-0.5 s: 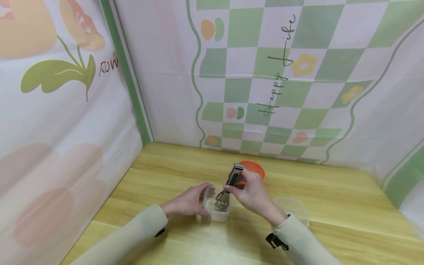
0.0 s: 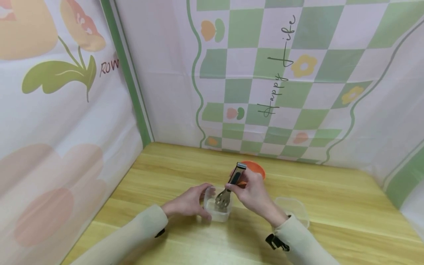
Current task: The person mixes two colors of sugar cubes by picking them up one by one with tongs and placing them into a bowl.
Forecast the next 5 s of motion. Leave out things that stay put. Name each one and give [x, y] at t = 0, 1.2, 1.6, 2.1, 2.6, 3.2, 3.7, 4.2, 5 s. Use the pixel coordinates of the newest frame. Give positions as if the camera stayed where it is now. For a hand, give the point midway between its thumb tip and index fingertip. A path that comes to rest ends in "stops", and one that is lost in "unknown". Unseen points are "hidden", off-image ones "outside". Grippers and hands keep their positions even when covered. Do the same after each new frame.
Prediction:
metal tongs with black grips: [231, 185] [262, 152] [259, 154] [258, 154] [260, 154] [270, 161] [282, 172] [307, 181] [339, 196]
right hand: [237, 183] [267, 150] [267, 150] [264, 152] [267, 151] [276, 158] [290, 170] [314, 179] [347, 194]

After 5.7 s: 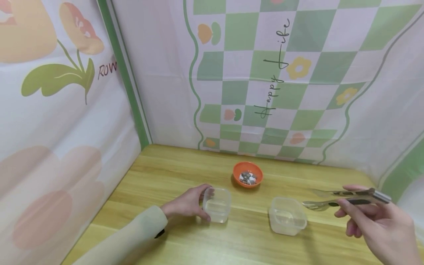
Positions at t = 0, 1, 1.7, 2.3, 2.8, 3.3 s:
metal tongs with black grips: [345, 199] [352, 200] [342, 204] [345, 202] [343, 207] [343, 211]
right hand: [351, 194] [358, 202] [362, 206] [363, 220] [365, 222] [366, 229]

